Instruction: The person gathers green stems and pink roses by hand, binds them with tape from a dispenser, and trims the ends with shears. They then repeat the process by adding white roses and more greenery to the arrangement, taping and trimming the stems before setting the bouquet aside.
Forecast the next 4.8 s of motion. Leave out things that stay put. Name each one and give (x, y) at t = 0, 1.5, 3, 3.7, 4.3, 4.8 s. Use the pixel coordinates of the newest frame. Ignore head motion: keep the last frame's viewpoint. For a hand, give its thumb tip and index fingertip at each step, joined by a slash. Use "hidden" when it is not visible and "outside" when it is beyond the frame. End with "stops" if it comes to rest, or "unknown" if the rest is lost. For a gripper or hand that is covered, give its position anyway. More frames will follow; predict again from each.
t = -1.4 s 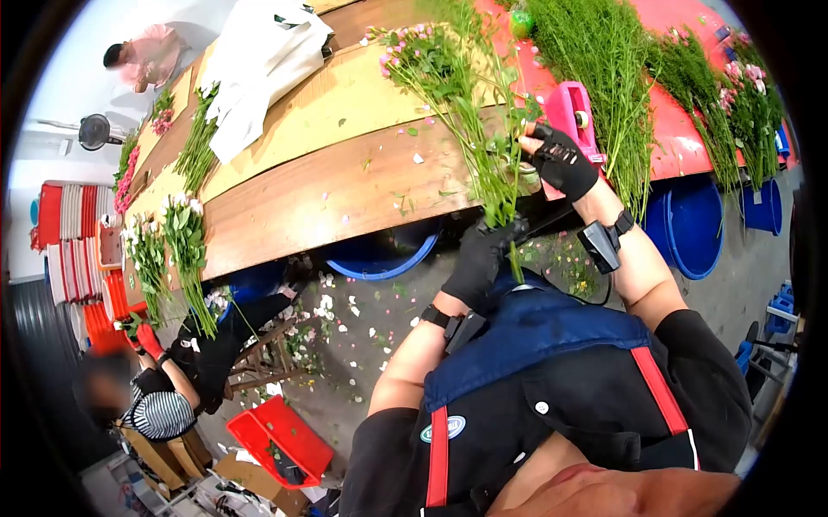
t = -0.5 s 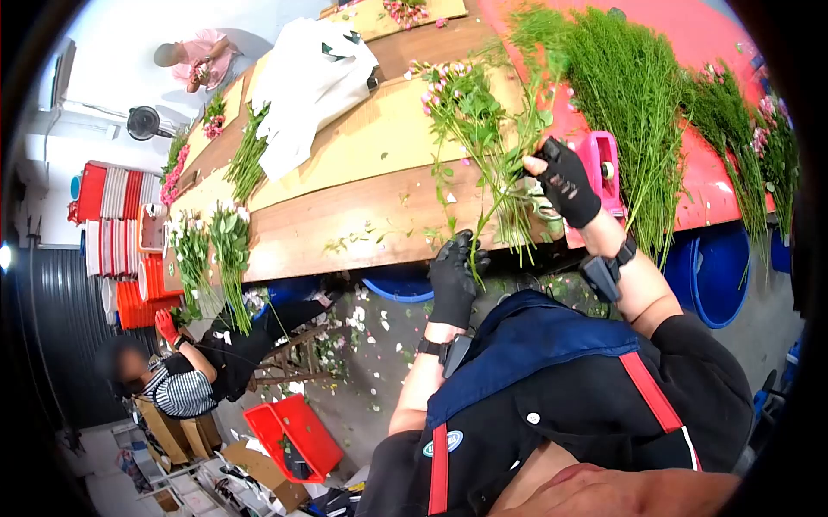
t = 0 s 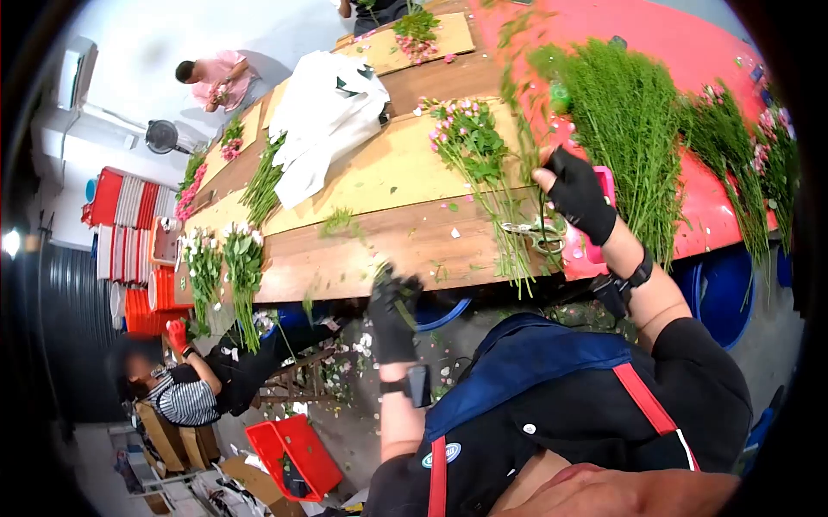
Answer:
bouquet of greenery and roses: (524, 129) (381, 264) (373, 251) (355, 234) (390, 211) (403, 208)
left hand: (388, 279)/(390, 269) (406, 286)/(416, 282) (396, 260)/(404, 254) (360, 226)/(374, 231) (406, 212)/(420, 212) (425, 214)/(435, 207)
right hand: (538, 175)/(541, 173) (453, 306)/(458, 312) (422, 314)/(435, 309) (536, 239)/(539, 228) (483, 216)/(489, 212) (467, 210)/(477, 205)

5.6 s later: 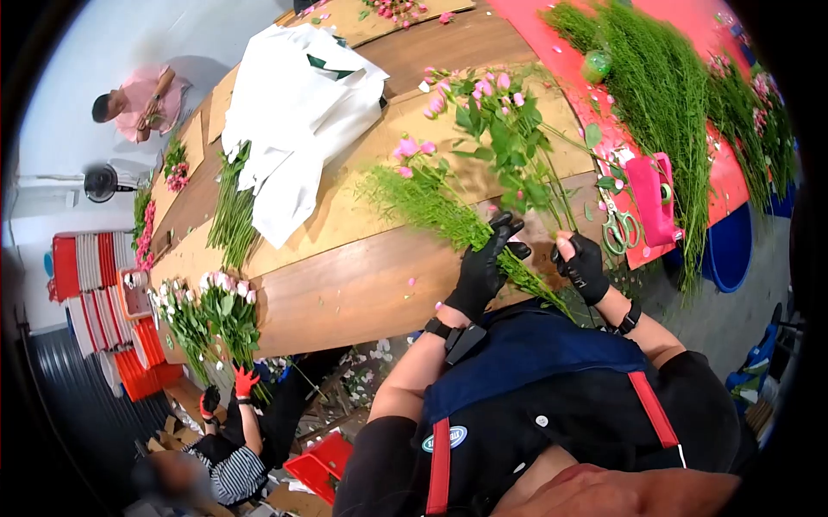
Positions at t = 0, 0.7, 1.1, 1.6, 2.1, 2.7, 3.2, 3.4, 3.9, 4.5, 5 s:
bouquet of greenery and roses: (459, 226) (452, 225) (456, 205) (485, 177) (495, 169) (479, 198) (384, 311) (344, 347) (279, 408) (337, 369) (353, 366)
left hand: (513, 250)/(512, 224) (500, 255)/(505, 237) (501, 223)/(502, 220) (530, 203)/(532, 203) (545, 211)/(542, 211) (526, 252)/(537, 232) (444, 350)/(455, 333) (386, 398)/(394, 381) (324, 415)/(305, 397) (367, 391)/(381, 395) (380, 383)/(393, 387)
right hand: (559, 242)/(553, 236) (527, 236)/(530, 238) (555, 165)/(562, 162) (577, 164)/(584, 160) (561, 218)/(559, 219) (551, 210)/(547, 207) (447, 363)/(455, 323) (427, 400)/(430, 387) (327, 356)/(318, 344) (428, 348)/(420, 341) (441, 311)/(450, 302)

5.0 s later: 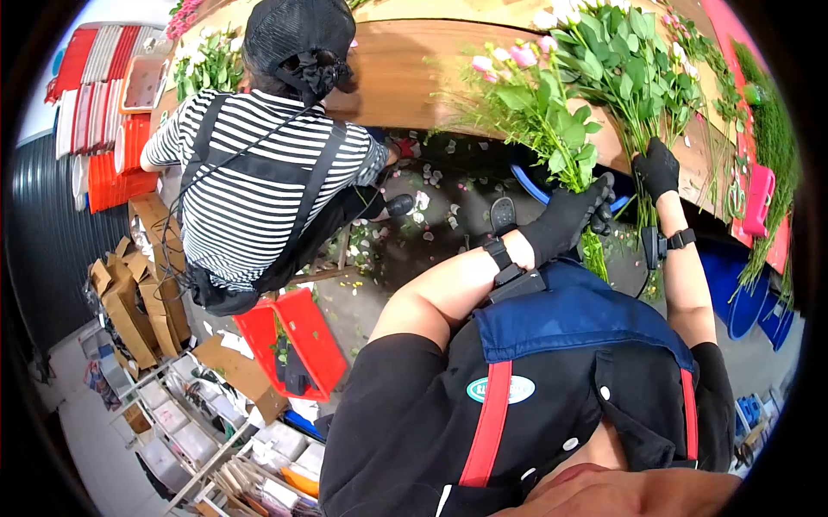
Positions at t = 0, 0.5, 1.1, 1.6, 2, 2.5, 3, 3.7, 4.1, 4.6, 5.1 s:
bouquet of greenery and roses: (559, 145) (538, 135) (612, 117) (619, 106) (617, 108) (627, 109) (639, 113) (644, 117) (650, 108) (667, 118) (646, 153)
left hand: (603, 179)/(608, 195) (593, 158)/(601, 171) (648, 169)/(652, 182) (634, 160)/(639, 160) (636, 161)/(643, 167) (648, 170)/(649, 180) (657, 176)/(656, 181) (653, 181)/(657, 176) (657, 181)/(664, 175) (708, 216)/(711, 209) (663, 240)/(678, 236)
right hand: (637, 153)/(649, 149) (675, 159)/(668, 152) (674, 237)/(659, 238) (670, 235)/(662, 231) (674, 228)/(666, 223) (662, 236)/(660, 213) (668, 267)/(671, 248) (664, 270)/(665, 258) (672, 257)/(679, 238) (663, 265)/(675, 248) (647, 256)/(655, 234)

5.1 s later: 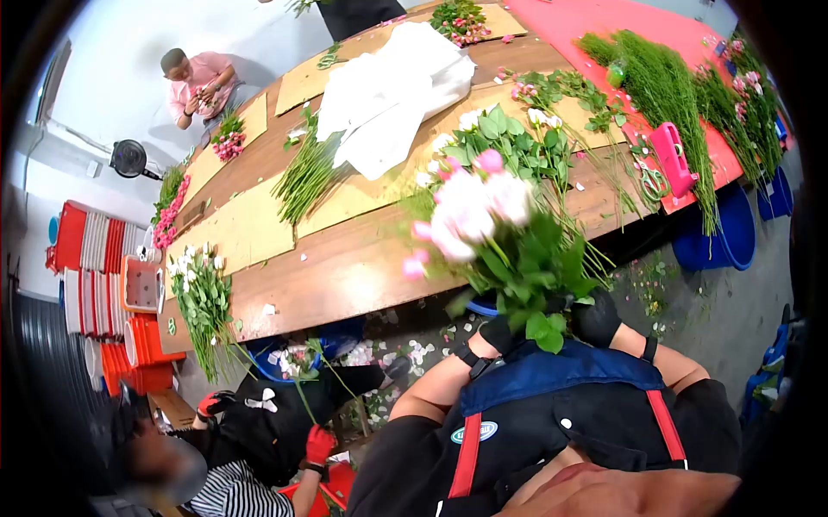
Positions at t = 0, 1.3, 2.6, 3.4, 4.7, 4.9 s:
bouquet of greenery and roses: (511, 252) (508, 243) (491, 217) (692, 154) (723, 176) (730, 171)
left hand: (543, 309)/(561, 293) (537, 296)/(547, 280) (558, 276)/(569, 279) (694, 213)/(692, 207) (709, 199)/(698, 194) (716, 194)/(708, 189)
right hand: (564, 316)/(560, 297) (558, 320)/(546, 302) (566, 293)/(564, 284) (699, 228)/(690, 208) (708, 169)/(707, 171) (721, 199)/(718, 198)

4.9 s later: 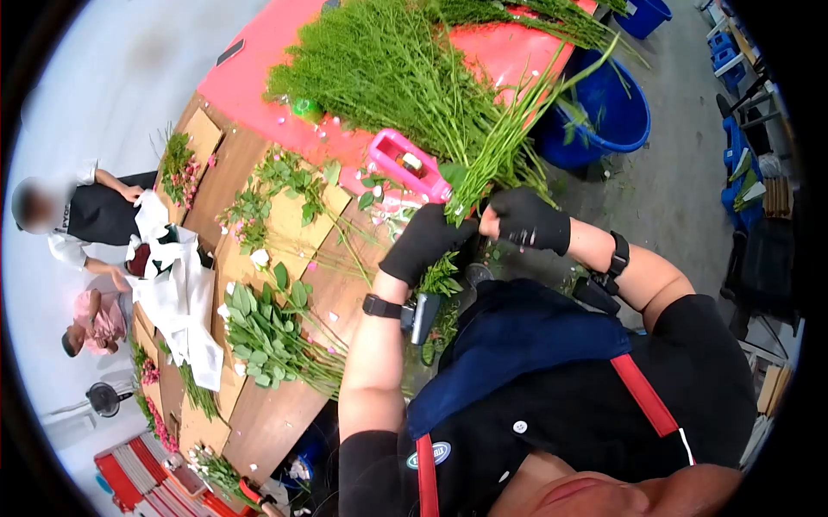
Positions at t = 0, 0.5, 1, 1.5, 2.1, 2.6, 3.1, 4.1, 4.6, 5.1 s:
bouquet of greenery and roses: (459, 213) (465, 235) (435, 248) (482, 307) (451, 221) outside outside stops
feathery green stems: hidden hidden hidden hidden hidden hidden hidden (395, 117) (181, 102) (280, 86)
left hand: (475, 230)/(467, 215) (495, 245)/(468, 241) (467, 238)/(444, 235) (490, 300)/(483, 285) (487, 222)/(481, 210) (514, 193)/(505, 180) (486, 180)/(494, 180) (452, 179)/(456, 176) (253, 213)/(242, 204) (368, 220)/(377, 209)
right hand: (486, 233)/(487, 226) (468, 210)/(453, 198) (467, 229)/(463, 240) (475, 264)/(457, 245) (566, 233)/(562, 197) (555, 68)/(561, 54) (493, 146)/(497, 159) (493, 178)/(482, 187) (647, 192)/(634, 181) (553, 203)/(547, 194)

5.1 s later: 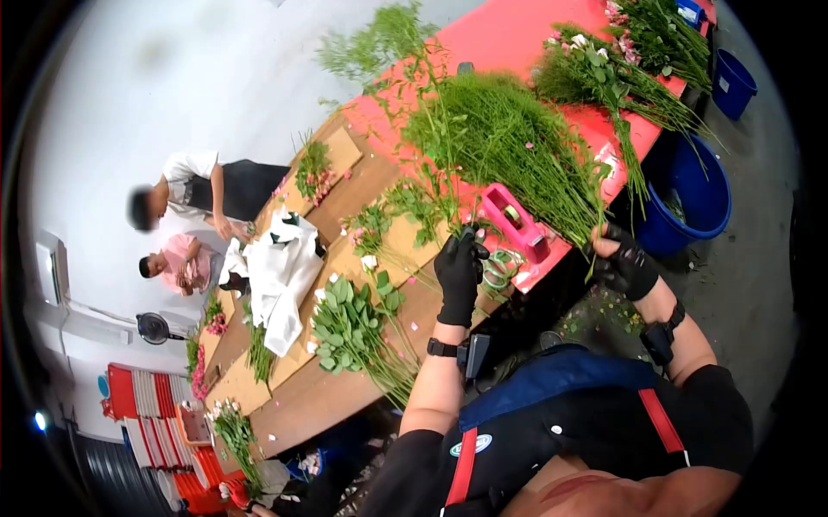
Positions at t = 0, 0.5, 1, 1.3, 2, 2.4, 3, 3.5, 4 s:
feathery green stems: (427, 129) (474, 182) (429, 122) (418, 145) (408, 166) (470, 139) (512, 170) (458, 109) (533, 145)
left hand: (467, 233)/(476, 230) (493, 267)/(503, 270) (460, 222)/(465, 217) (463, 244)/(473, 232) (445, 251)/(460, 248) (488, 263)/(480, 249) (537, 244)/(542, 234) (499, 166)/(510, 161) (565, 230)/(565, 213)
right hand: (599, 244)/(596, 239) (510, 250)/(507, 255) (520, 302)/(519, 303) (480, 207)/(474, 213) (513, 148)/(510, 152) (468, 199)/(468, 203) (548, 242)/(540, 250) (644, 256)/(641, 270) (626, 192)/(626, 205)

